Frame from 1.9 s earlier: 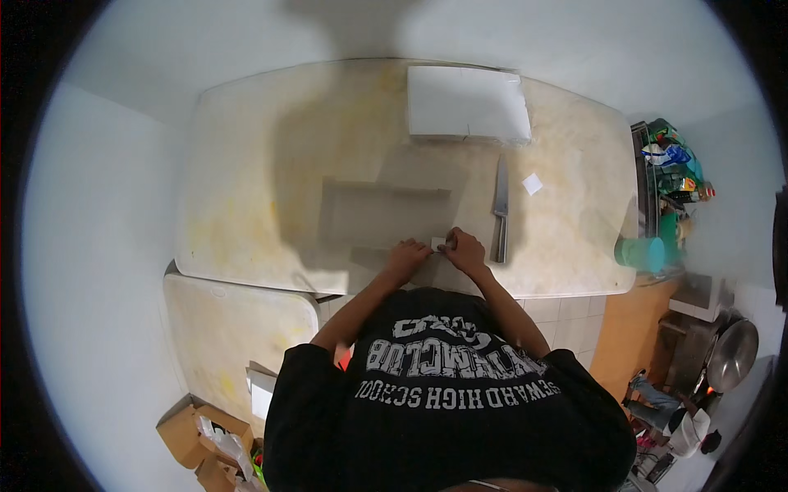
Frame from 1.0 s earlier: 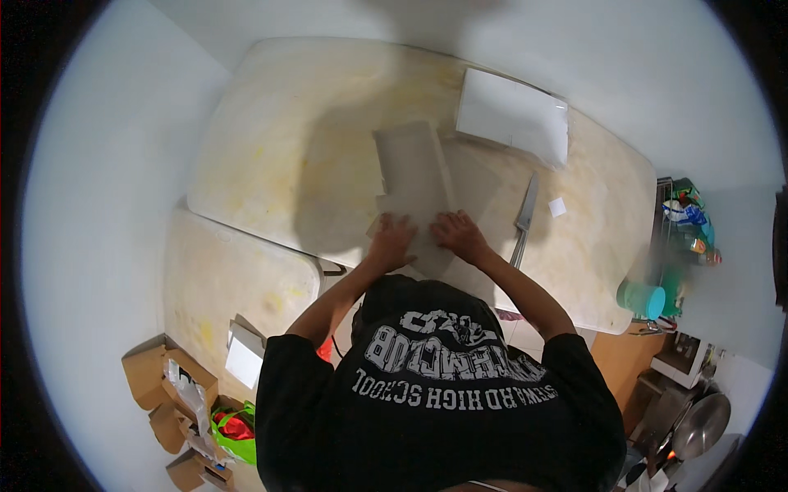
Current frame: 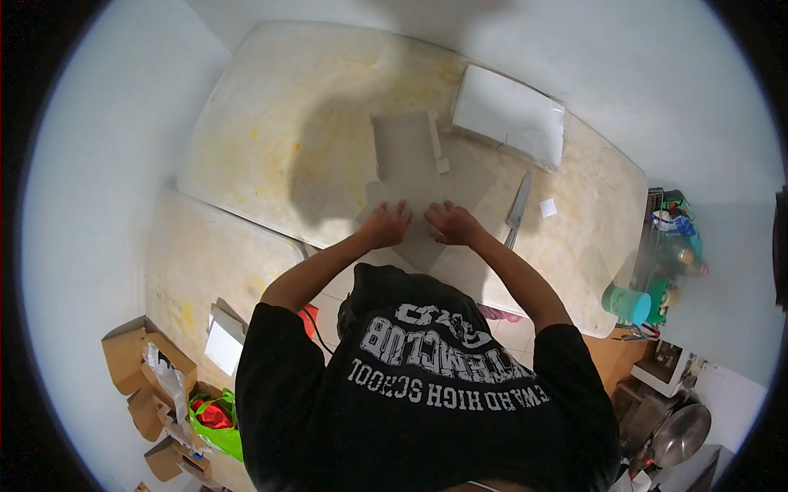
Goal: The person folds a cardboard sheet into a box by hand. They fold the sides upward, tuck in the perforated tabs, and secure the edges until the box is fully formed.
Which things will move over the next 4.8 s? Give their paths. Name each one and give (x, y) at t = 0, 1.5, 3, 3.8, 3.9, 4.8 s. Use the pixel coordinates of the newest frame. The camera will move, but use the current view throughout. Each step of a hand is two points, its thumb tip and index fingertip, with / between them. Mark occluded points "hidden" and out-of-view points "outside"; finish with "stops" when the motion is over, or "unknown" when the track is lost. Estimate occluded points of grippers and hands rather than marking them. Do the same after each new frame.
left hand: (400, 229)/(404, 208) (385, 224)/(391, 222) (387, 220)/(392, 207) (393, 197)/(397, 191) (396, 194)/(401, 193) (375, 204)/(388, 194)
right hand: (434, 232)/(431, 212) (436, 228)/(434, 217) (438, 224)/(441, 218) (451, 209)/(448, 190) (455, 207)/(449, 189) (459, 212)/(453, 194)

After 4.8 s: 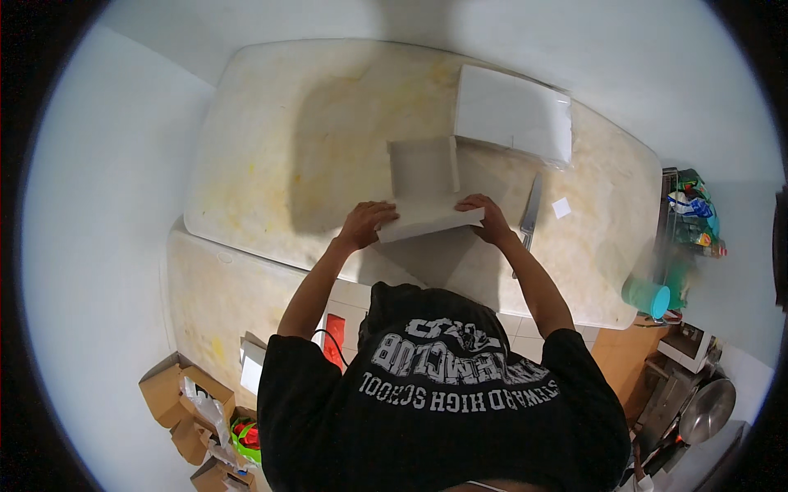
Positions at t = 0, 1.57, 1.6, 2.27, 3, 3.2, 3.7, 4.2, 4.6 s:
grey and white cardboard box blank: (425, 197) (432, 207) (433, 208) (439, 197) (439, 180) stops
left hand: (383, 226)/(395, 214) (376, 233)/(403, 213) (376, 231)/(403, 211) (396, 218)/(408, 206) (408, 200)/(392, 189) (411, 200)/(395, 184) (423, 205)/(384, 162) (424, 203)/(390, 165) (400, 204)/(395, 199)
right hand: (469, 221)/(460, 204) (476, 226)/(459, 214) (475, 226)/(460, 214) (471, 224)/(465, 209) (466, 203)/(472, 197) (462, 204)/(472, 192) (448, 205)/(496, 174) (448, 204)/(492, 170) (468, 209)/(474, 196)

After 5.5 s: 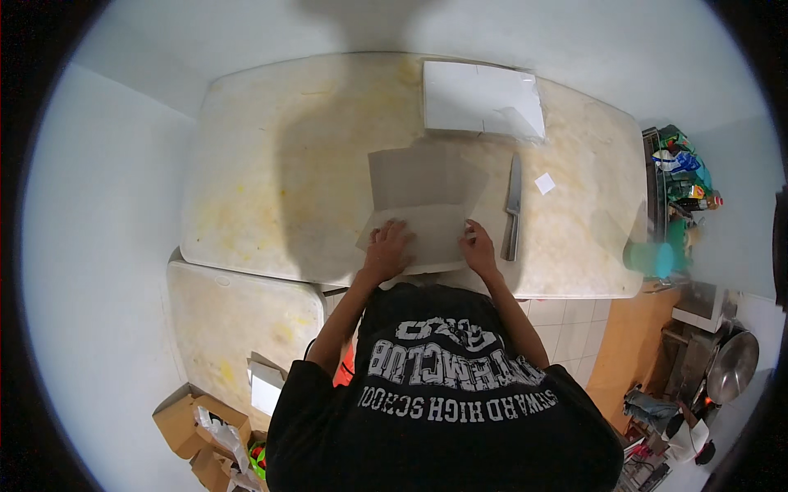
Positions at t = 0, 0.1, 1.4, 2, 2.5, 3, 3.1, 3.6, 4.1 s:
grey and white cardboard box blank: (420, 209) (422, 209) (409, 218) (405, 215) stops
left hand: (406, 249)/(410, 230) (409, 246)/(413, 222) (442, 255)/(450, 229) (436, 235)/(439, 228) (439, 231)/(441, 226) stops
right hand: (463, 234)/(469, 218) (459, 236)/(467, 221) (474, 236)/(468, 227) (467, 236)/(467, 233) (461, 234)/(463, 231) (456, 235)/(456, 231) stops

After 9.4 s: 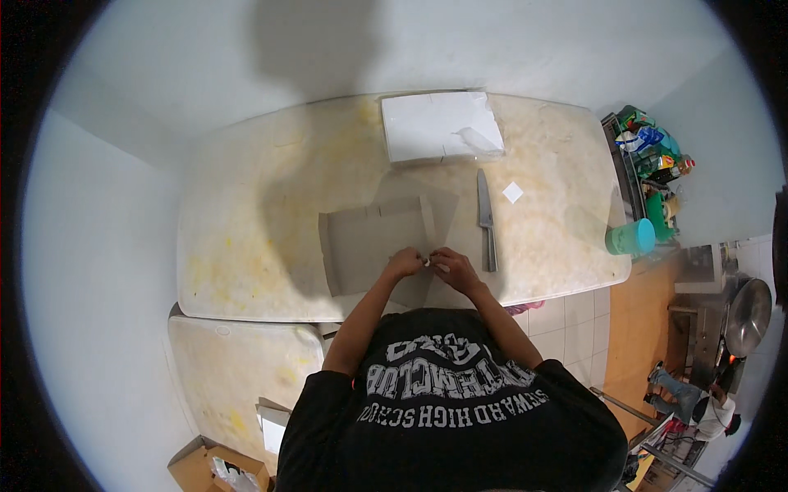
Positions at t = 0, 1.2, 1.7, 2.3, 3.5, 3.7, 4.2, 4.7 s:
grey and white cardboard box blank: (379, 244) (379, 246) (380, 244) (380, 244) (384, 262) stops

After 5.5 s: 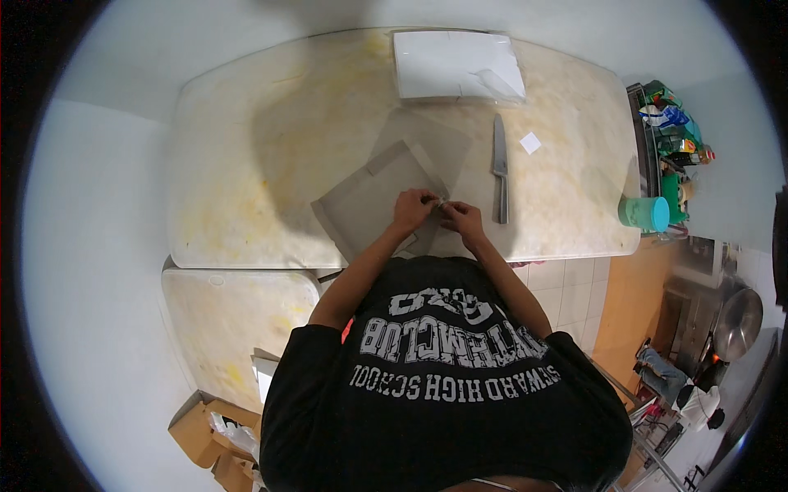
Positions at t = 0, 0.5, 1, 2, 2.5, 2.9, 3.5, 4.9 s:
grey and white cardboard box blank: (382, 200) (382, 200) (380, 203) (378, 202) (378, 202) (375, 202) (378, 204) (394, 165)
left hand: (436, 198)/(434, 194) (441, 204)/(438, 197) (443, 203)/(437, 195) (441, 199)/(436, 193) (436, 196)/(432, 188) (432, 199)/(431, 194) (426, 225)/(428, 220) (396, 217)/(392, 216)
right hand: (445, 203)/(442, 203) (448, 206)/(444, 207) (447, 206)/(444, 205) (443, 203)/(443, 202) (443, 202)/(443, 199) (437, 207)/(440, 189) (440, 206)/(438, 203) (416, 225)/(416, 221)

